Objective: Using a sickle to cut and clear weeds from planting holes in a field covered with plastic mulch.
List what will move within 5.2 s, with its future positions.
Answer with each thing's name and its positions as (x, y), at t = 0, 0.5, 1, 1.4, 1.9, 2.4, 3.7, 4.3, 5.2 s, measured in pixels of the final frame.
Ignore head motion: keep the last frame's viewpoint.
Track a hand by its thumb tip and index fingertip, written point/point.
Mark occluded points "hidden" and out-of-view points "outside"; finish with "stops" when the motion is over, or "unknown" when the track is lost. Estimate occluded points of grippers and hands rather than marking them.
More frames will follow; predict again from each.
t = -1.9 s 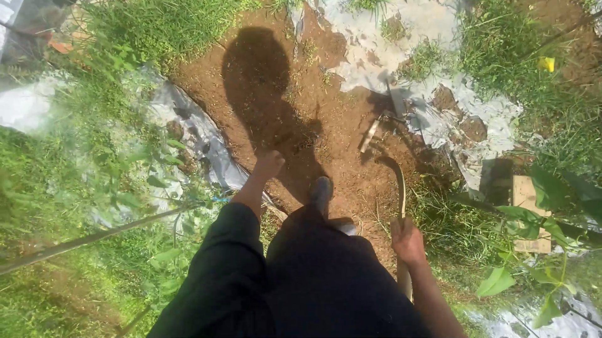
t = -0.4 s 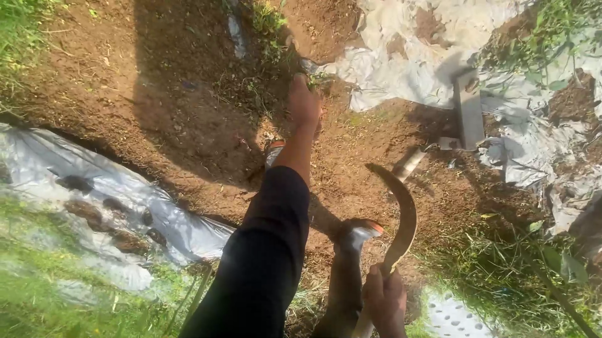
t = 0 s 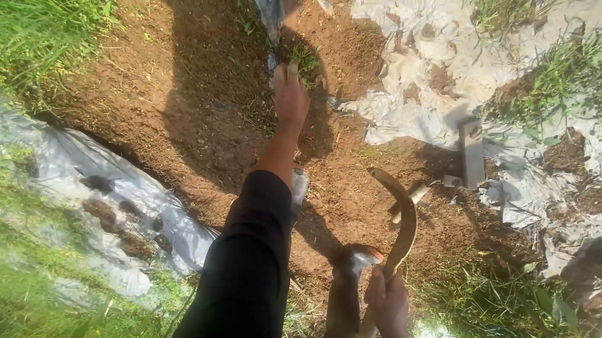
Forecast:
sickle with wooden handle: (392, 263) (390, 258) (389, 255) (390, 259) (406, 288) outside outside outside outside
small clump of weeds: (303, 62) (303, 101) (287, 113) (300, 110) (279, 127) (316, 249) outside outside hidden
left hand: (298, 81)/(295, 59) (300, 113)/(307, 100) (295, 120)/(289, 96) (309, 108)/(303, 108) (291, 131)/(288, 128) (330, 267)/(332, 257) outside outside outside
right hand: (377, 272)/(373, 279) (376, 267)/(372, 277) (375, 265)/(372, 277) (373, 269)/(369, 282) (390, 294)/(382, 310) outside outside outside outside

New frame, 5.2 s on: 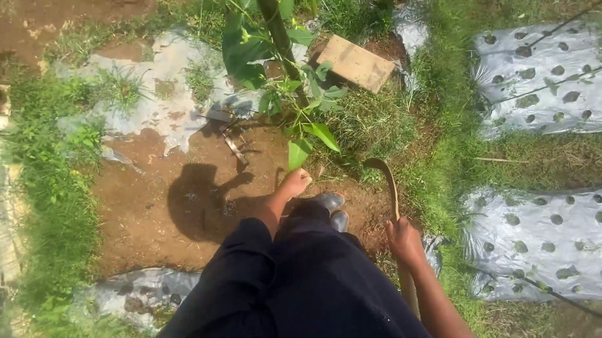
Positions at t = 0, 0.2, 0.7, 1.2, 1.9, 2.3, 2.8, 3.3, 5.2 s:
sickle with wooden handle: (396, 214) (378, 218) (320, 189) (237, 162) (157, 125) (133, 109) (149, 122) (226, 211) (173, 155)
flat gray rectangular slab: (216, 115) (216, 115) (216, 115) (216, 115) (216, 115) (216, 115) (216, 115) (216, 116) (286, 113)
small hand tool with pale handle: (233, 147) (233, 147) (233, 147) (233, 147) (233, 147) (233, 147) (233, 147) (233, 147) (236, 134)
left hand: (311, 179)/(309, 176) (286, 196)/(284, 195) (239, 204)/(238, 204) (156, 209)/(161, 209) (167, 129)/(176, 121) (132, 89)/(163, 113) (147, 116)/(162, 113) (218, 210)/(217, 215) (176, 151)/(190, 153)
right hand: (385, 223)/(389, 231) (366, 233)/(375, 238) (316, 202)/(323, 208) (229, 178)/(245, 179) (159, 133)/(170, 129) (142, 109)/(152, 107) (190, 101)/(200, 103) (222, 121)/(227, 111) (229, 146)/(236, 142)

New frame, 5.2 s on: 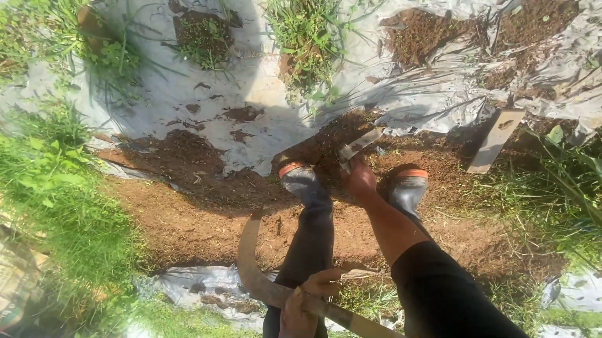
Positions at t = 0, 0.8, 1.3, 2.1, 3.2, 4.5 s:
sickle with wooden handle: (297, 300) (328, 302) (341, 299) (344, 299) (330, 299) hidden
small hand tool with pale handle: (357, 146) (476, 209) (472, 225) (493, 206) (489, 198) (489, 198)
left hand: (303, 292)/(325, 283) (315, 283)/(349, 296) (328, 280)/(360, 293) (332, 281)/(363, 293) (316, 279)/(353, 289) unknown
right hand: (343, 170)/(351, 154) (493, 192)/(499, 191) (490, 233)/(485, 215) (498, 195)/(503, 197) (462, 232)/(462, 242) outside

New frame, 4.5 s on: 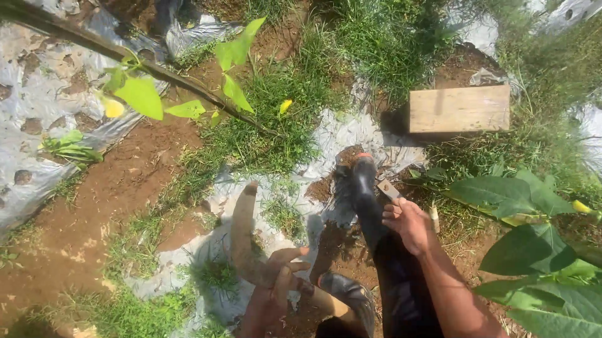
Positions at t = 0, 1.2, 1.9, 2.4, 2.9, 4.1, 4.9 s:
sickle with wooden handle: (274, 277) (304, 69) (252, 11) (241, 24) outside outside (322, 9)
small wooden stool: (460, 109) (456, 69) (365, 0) outside outside outside outside
left hand: (285, 269)/(301, 255) (315, 68)/(305, 64) outside/(276, 18) (254, 23)/(256, 35) outside outside outside
right hand: (400, 200)/(392, 203) (444, 52)/(442, 64) outside outside outside outside outside

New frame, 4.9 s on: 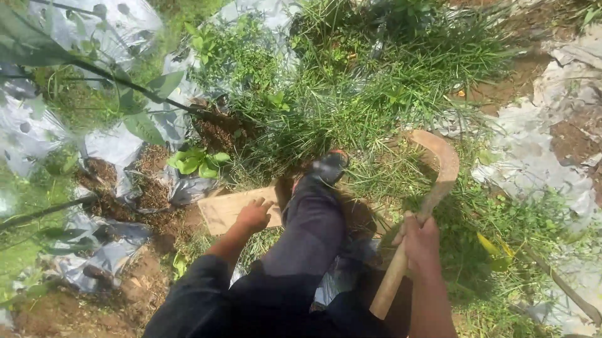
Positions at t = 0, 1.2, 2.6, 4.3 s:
sickle with wooden handle: (427, 208) (374, 223) (364, 180) (349, 175)
bunch of long grass: hidden (318, 121) (324, 108) (328, 109)
left hand: (269, 213)/(271, 201) (332, 162)/(337, 162) (339, 126)/(337, 126) (341, 124)/(343, 118)
right hand: (403, 212)/(399, 230) (363, 218)/(369, 223) (352, 179)/(358, 187) (339, 172)/(350, 179)

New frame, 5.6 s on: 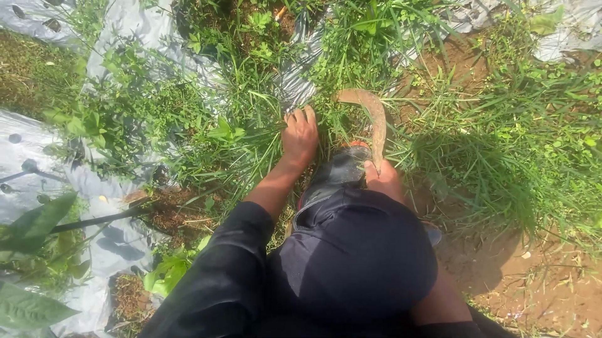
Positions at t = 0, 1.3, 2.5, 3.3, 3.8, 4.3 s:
sickle with wooden handle: (378, 160) (385, 160) (370, 166) (381, 157) (373, 156) (389, 150)
bunch of long grass: (284, 122) (301, 112) (283, 111) (281, 116) (280, 126) (278, 127)
left hand: (309, 132)/(307, 111) (332, 118)/(331, 107) (303, 120)/(297, 113) (304, 127)/(296, 128) (303, 138)/(296, 124) (298, 138)/(298, 127)
right hand: (365, 162)/(372, 169) (373, 166)/(374, 177) (358, 170)/(363, 178) (373, 162)/(372, 170) (366, 162)/(368, 170) (375, 157)/(373, 164)

